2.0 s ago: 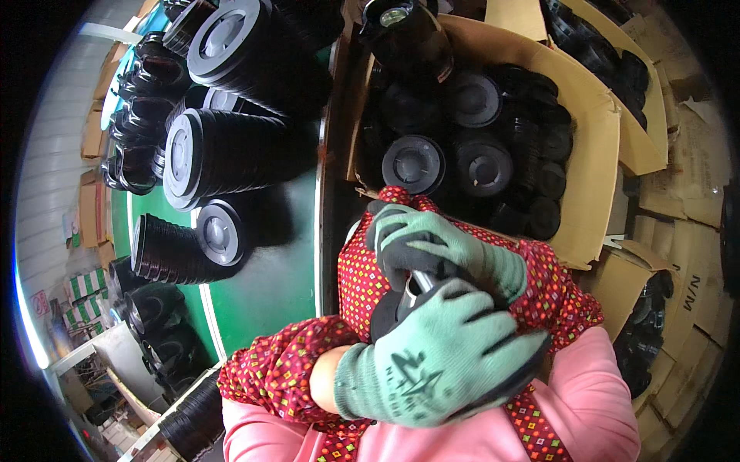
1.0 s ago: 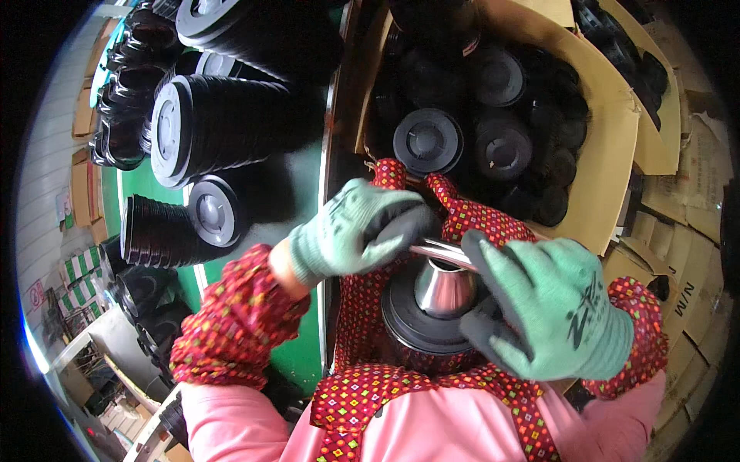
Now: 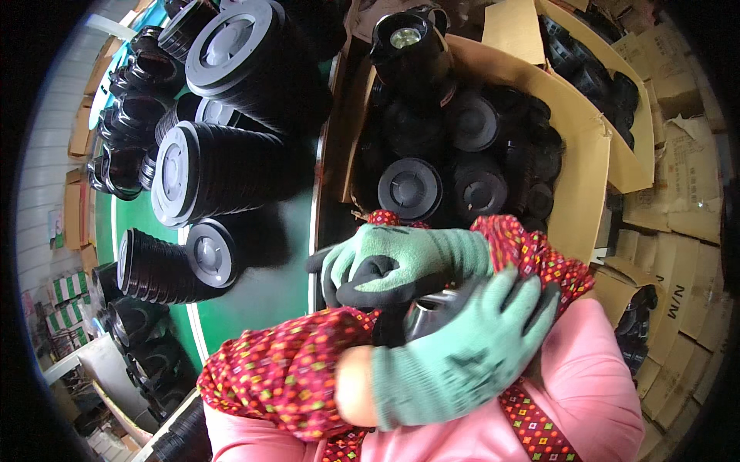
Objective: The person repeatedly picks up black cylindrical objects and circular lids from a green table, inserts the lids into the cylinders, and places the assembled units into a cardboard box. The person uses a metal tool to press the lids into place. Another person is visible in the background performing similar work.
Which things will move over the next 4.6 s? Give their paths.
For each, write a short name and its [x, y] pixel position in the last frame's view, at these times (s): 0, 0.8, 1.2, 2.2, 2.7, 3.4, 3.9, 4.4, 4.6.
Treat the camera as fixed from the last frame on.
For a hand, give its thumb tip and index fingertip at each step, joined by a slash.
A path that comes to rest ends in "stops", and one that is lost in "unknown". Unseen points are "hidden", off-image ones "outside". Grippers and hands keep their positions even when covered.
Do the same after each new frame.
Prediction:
metal T-handle wrench: [425, 312] [447, 325] [417, 344] [262, 327] [251, 342] stops
black thermos jug: [399, 329] [440, 342] [446, 360] [436, 282] [122, 355] [112, 225] stops
black thermos jug: hidden hidden hidden [109, 278] [109, 278] [109, 278] [115, 263] [48, 306] [78, 354]
round black lid: [399, 323] [440, 335] [449, 344] [475, 270] hidden hidden hidden hidden hidden
left hand: [514, 350]/[541, 296] [408, 452]/[397, 432] [427, 335]/[453, 302] [308, 325]/[263, 293] [166, 414]/[150, 404] [119, 218]/[113, 236] [113, 253]/[115, 257] [67, 307]/[59, 312] [123, 382]/[108, 384]
right hand: [357, 305]/[369, 301] [452, 293]/[446, 274] [436, 244]/[427, 227] [492, 325]/[492, 258] [253, 325]/[240, 302] [320, 335]/[303, 323] [318, 339]/[299, 329] [285, 322]/[252, 291] [175, 318]/[153, 231]

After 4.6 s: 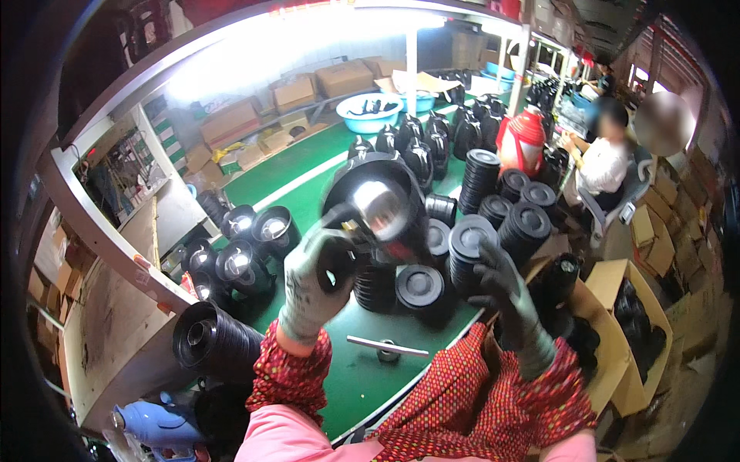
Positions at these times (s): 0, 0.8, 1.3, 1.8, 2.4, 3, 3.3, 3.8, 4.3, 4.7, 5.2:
black thermos jug: [376, 208] [455, 372] [365, 381] [388, 364] [438, 396] [462, 413] [501, 401] [490, 406] [463, 412] [469, 400] [511, 415]
round black lid: [420, 285] [420, 285] [418, 283] [440, 317] [504, 399] [534, 435] [545, 407] [530, 413] [530, 434] [548, 415] [547, 380]
left hand: [358, 260]/[356, 244] [414, 377]/[405, 322] [380, 380]/[383, 352] [399, 382]/[396, 347] [419, 395]/[426, 373] [404, 372]/[415, 354] [511, 343]/[508, 321] [528, 356]/[530, 348] [448, 412]/[461, 392] [423, 376]/[434, 367] [431, 412]/[452, 382]
right hand: [477, 283]/[479, 247] [509, 370]/[500, 357] [403, 308]/[414, 269] [424, 345]/[446, 289] [475, 436]/[509, 366] [517, 451]/[546, 377] [555, 388]/[556, 350] [557, 398]/[560, 364] [517, 452]/[532, 394] [523, 433]/[550, 381] [543, 373]/[528, 369]

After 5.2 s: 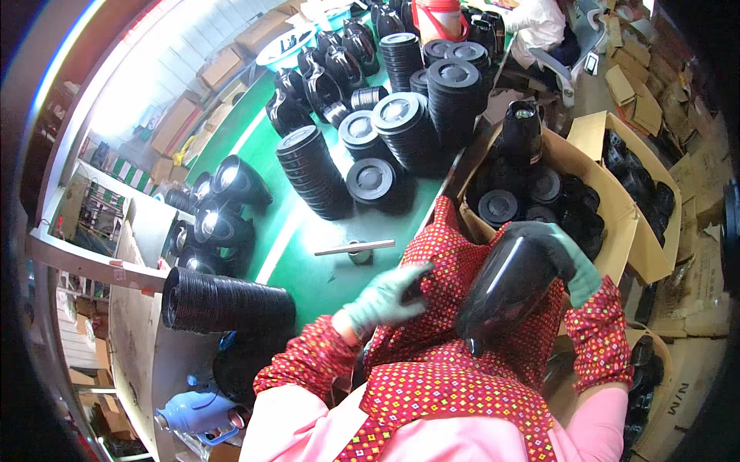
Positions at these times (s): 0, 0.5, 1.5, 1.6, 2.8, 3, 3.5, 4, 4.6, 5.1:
metal T-handle wrench: [357, 249] [375, 239] [499, 227] [504, 226] [505, 242] [507, 235] [520, 229] [500, 236] [514, 240] [406, 224]
black thermos jug: [505, 289] [479, 308] [512, 242] [512, 244] [500, 263] [503, 257] [521, 242] [490, 235] [518, 247] [500, 277]
round black lid: [534, 240] [489, 272] [508, 237] [506, 237] [501, 250] [503, 244] [521, 246] [491, 232] [511, 242] [506, 251]
left hand: [420, 306]/[429, 267] [353, 261]/[359, 235] [519, 252]/[531, 244] [531, 263]/[541, 249] [496, 224]/[505, 212] [499, 222]/[509, 205] [500, 245]/[519, 227] [558, 280]/[563, 267] [516, 267]/[510, 260] [409, 225]/[418, 203]
right hand: [527, 232]/[509, 232] [487, 250]/[481, 242] [502, 225]/[501, 230] [502, 223]/[497, 227] [525, 262]/[524, 212] [533, 246]/[522, 213] [477, 201]/[462, 198] [489, 222]/[485, 230] [508, 237]/[507, 221] [512, 287]/[509, 234]

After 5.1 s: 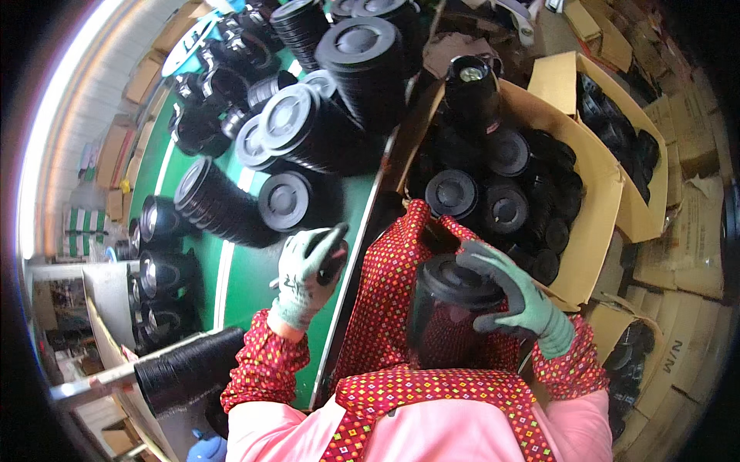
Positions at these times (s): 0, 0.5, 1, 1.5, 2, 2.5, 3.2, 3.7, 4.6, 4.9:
metal T-handle wrench: [333, 256] [299, 276] [290, 275] stops
black thermos jug: [453, 318] [464, 256] [219, 253] [147, 152] [173, 149] stops
black thermos jug: [165, 219] [165, 219] [165, 219] [166, 220] [166, 220] [166, 221] [234, 324] [330, 337] [304, 317] [316, 342]
round black lid: [460, 281] [508, 205] hidden hidden hidden hidden hidden hidden hidden hidden
round black lid: [283, 201] [283, 201] [283, 201] [283, 201] [283, 201] [283, 201] [283, 201] [283, 201] [301, 267] [358, 343]
left hand: [337, 254]/[341, 229] [335, 281]/[303, 244] [210, 333]/[202, 308] [157, 151]/[159, 155] [179, 153]/[157, 166] [166, 209]/[158, 211] [268, 365]/[245, 354] [304, 346]/[306, 286] [297, 316]/[308, 284] [325, 325]/[338, 299]
right hand: [470, 325]/[463, 257] [535, 226]/[503, 200] [333, 212]/[307, 221] [345, 294]/[334, 280] [354, 293]/[339, 281] [344, 285]/[337, 278] [256, 285]/[257, 273] [379, 313]/[358, 283] [312, 311]/[288, 229] [361, 390]/[338, 299]

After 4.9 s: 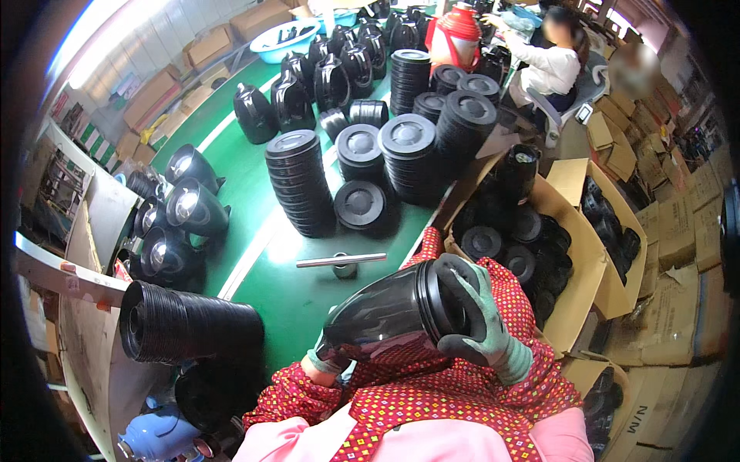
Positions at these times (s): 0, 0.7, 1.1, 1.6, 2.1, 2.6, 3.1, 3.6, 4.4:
metal T-handle wrench: [342, 263] [342, 263] [342, 263] [342, 263] [342, 263] [342, 263] [344, 260] [387, 252] [514, 273]
black thermos jug: [376, 318] [455, 356] [456, 347] [465, 375] [474, 382] [477, 339] [477, 338] [494, 317] [511, 271]
round black lid: [449, 303] [532, 372] [525, 355] [531, 397] [537, 408] [548, 343] [491, 300] [492, 295] [510, 271]
left hand: [369, 314]/[383, 296] [392, 319]/[398, 301] [399, 318]/[401, 292] [413, 348]/[421, 319] [428, 340]/[443, 333] [429, 328]/[431, 303] [361, 292]/[363, 256] [366, 271]/[381, 244] [561, 315]/[569, 298]
right hand: [430, 355]/[439, 266] [522, 392]/[533, 299] [534, 342]/[527, 293] [503, 407]/[533, 333] [502, 444]/[541, 364] [539, 350]/[545, 302] [483, 294]/[470, 288] [490, 284]/[493, 247] [508, 274]/[503, 256]

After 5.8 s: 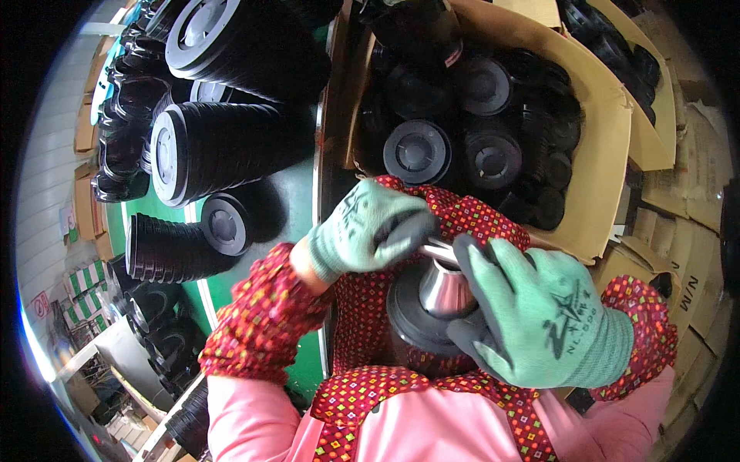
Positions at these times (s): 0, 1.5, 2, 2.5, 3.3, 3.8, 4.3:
metal T-handle wrench: [446, 277] [460, 277] [427, 269] [293, 233] [272, 257] [258, 275] [258, 275]
black thermos jug: [434, 335] [441, 298] [463, 328] [451, 314] [196, 336] [119, 219] [130, 209]
round black lid: [437, 308] [438, 290] [469, 303] [476, 269] hidden hidden hidden
left hand: [417, 249]/[425, 221] [475, 424]/[454, 403] [439, 322]/[478, 275] [306, 236]/[279, 209] [221, 400]/[212, 383] [131, 229]/[135, 225] [150, 247]/[129, 274]
right hand: [473, 330]/[468, 238] [455, 268]/[445, 245] [461, 235]/[443, 186] [481, 304]/[471, 245] [209, 274]/[207, 282] [299, 296]/[287, 278] [302, 288]/[293, 278]

